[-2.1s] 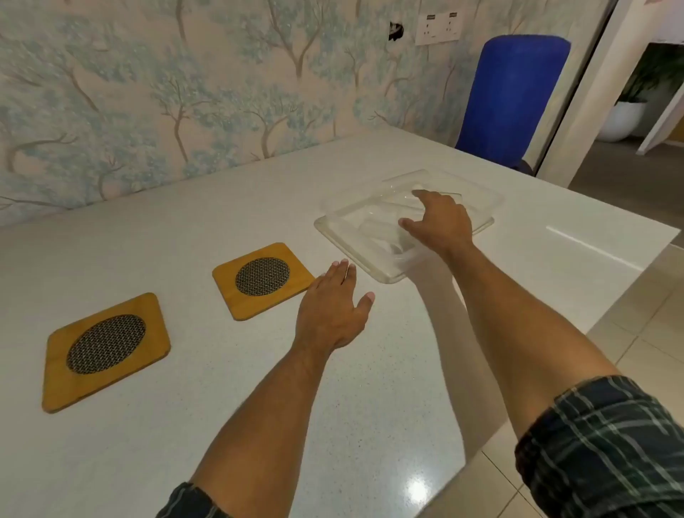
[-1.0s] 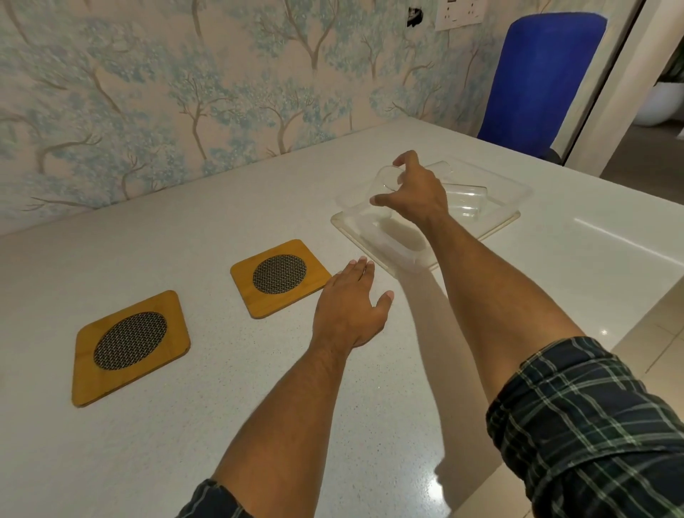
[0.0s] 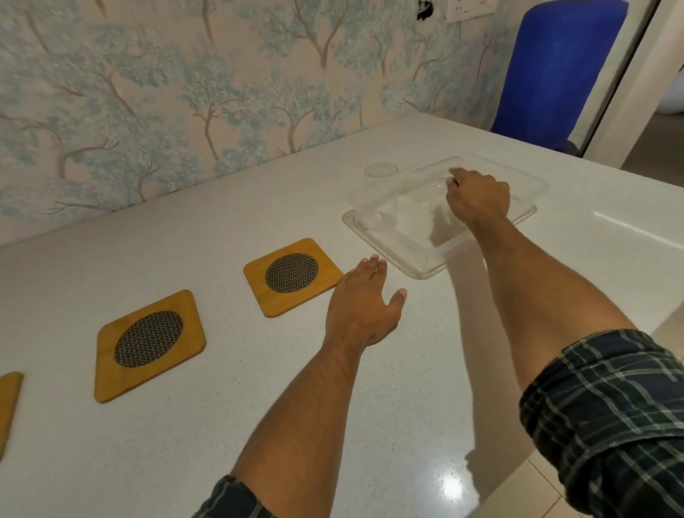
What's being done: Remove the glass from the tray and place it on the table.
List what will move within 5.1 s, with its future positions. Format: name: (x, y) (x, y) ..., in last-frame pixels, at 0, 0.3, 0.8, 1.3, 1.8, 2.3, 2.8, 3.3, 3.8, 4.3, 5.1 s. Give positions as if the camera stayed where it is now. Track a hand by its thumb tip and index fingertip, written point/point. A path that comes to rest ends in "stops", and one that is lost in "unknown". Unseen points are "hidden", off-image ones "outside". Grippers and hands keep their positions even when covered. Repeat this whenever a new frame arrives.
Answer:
clear drinking glass: (460, 197) (459, 198) (467, 203) (480, 195) (491, 196) (462, 201) (440, 214) (442, 208) (438, 198) (449, 177) (438, 176)
left hand: (399, 288)/(378, 258) (398, 290)/(376, 260) (404, 298)/(382, 266) (402, 293)/(380, 260) (415, 296)/(393, 263) (404, 293)/(382, 261) (405, 299)/(383, 267) (406, 296)/(385, 264) (394, 289)/(373, 257) (400, 290)/(379, 258) (401, 293)/(380, 261)
right hand: (451, 180)/(456, 168) (446, 213)/(454, 185) (455, 220)/(462, 192) (452, 222)/(461, 187) (472, 213)/(480, 175) (447, 223)/(450, 186) (424, 235)/(421, 192) (429, 224)/(443, 190) (425, 222)/(435, 197) (430, 206)/(418, 198) (423, 204)/(409, 193)

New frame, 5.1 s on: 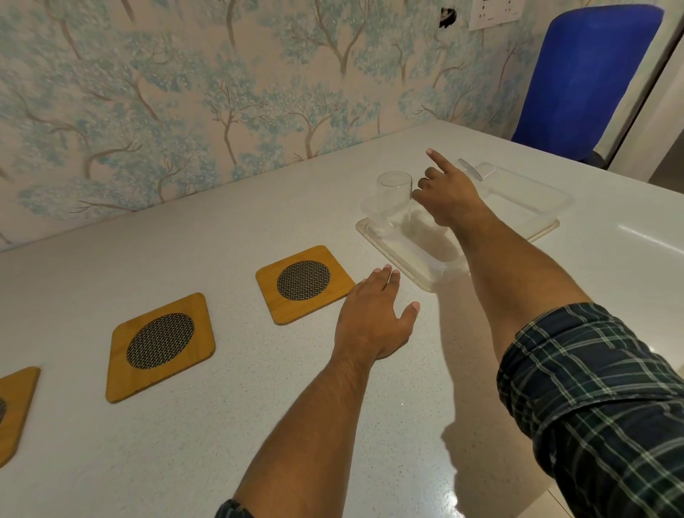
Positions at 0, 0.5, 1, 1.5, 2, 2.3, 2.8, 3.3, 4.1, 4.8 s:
clear drinking glass: (454, 184) (445, 181) (439, 186) (432, 191) (452, 189) stops
clear drinking glass: (458, 185) (458, 185) (458, 185) (458, 185) (458, 185) (458, 185) (486, 178) (480, 174) (506, 178) (582, 199)
left hand: (413, 300)/(392, 267) (414, 299)/(393, 264) (414, 298)/(393, 264) (409, 300)/(388, 267) (420, 308)/(399, 272) (433, 312)/(411, 275) (419, 293)/(399, 257) (406, 307)/(386, 274) (426, 307)/(404, 273) (391, 268)/(371, 240)
right hand: (437, 210)/(423, 199) (430, 209)/(412, 202) (437, 210)/(415, 202) (440, 205)/(427, 184) (481, 189)/(475, 156) (502, 204)/(484, 173) (491, 197)/(476, 162) (461, 173)/(486, 148) (491, 171)/(507, 141) (353, 134)/(358, 117)

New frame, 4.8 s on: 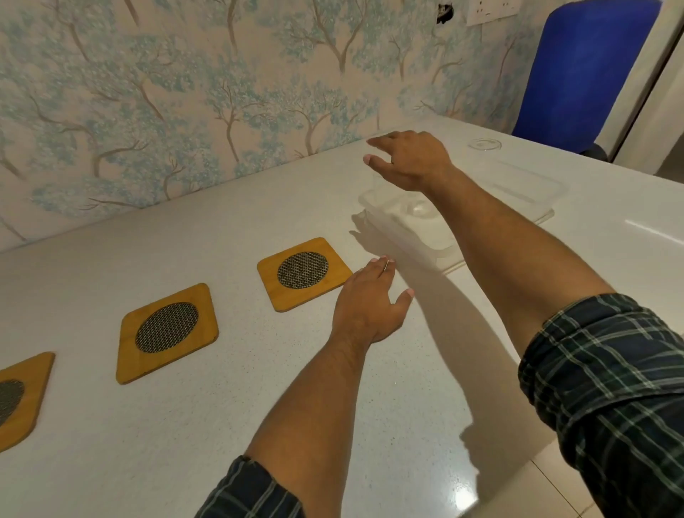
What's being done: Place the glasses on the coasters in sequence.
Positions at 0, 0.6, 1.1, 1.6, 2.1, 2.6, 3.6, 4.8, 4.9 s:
clear drinking glass: (387, 187) (449, 198) (487, 216) (468, 196) (332, 223) (31, 368) (17, 422) (110, 348) (110, 348)
left hand: (408, 287)/(388, 257) (466, 306)/(445, 269) (490, 334)/(469, 298) (447, 334)/(438, 322) (259, 349)/(230, 315) (22, 499)/outside (51, 507)/(26, 516) (299, 373)/(260, 321) (317, 355)/(286, 304)
right hand: (368, 155)/(374, 137) (431, 200)/(440, 172) (468, 216)/(485, 199) (453, 185)/(466, 172) (299, 217)/(309, 201) outside outside (316, 242)/(316, 231) (341, 205)/(355, 186)

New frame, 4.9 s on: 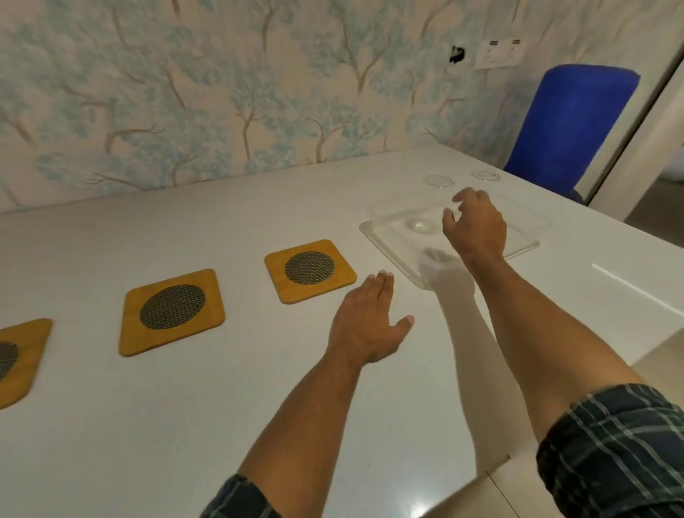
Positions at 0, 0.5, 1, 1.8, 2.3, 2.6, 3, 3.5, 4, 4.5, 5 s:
clear drinking glass: (433, 203) (541, 217) (677, 258) (422, 229) (358, 259) (319, 277) (258, 290) (164, 325) stops
clear drinking glass: (481, 190) (481, 190) (481, 190) (481, 190) (481, 190) (481, 190) (481, 190) (481, 190) (481, 190) (598, 193) (632, 220)
left hand: (413, 313)/(391, 272) (503, 336)/(482, 293) (606, 377)/(586, 333) (463, 326)/(452, 325) (336, 332)/(295, 315) (309, 343)/(265, 327) (275, 354)/(254, 340) (330, 344)/(315, 310) (424, 324)/(402, 282) (499, 325)/(483, 283) (538, 345)/(522, 307)
right hand: (450, 208)/(464, 196) (517, 210)/(568, 192) (654, 251)/outside (401, 231)/(423, 209) (339, 258)/(357, 231) (299, 276)/(317, 246) (249, 275)/(272, 240) (326, 233)/(329, 227) (478, 207)/(486, 191) (562, 178)/(617, 168) (604, 216)/(648, 206)

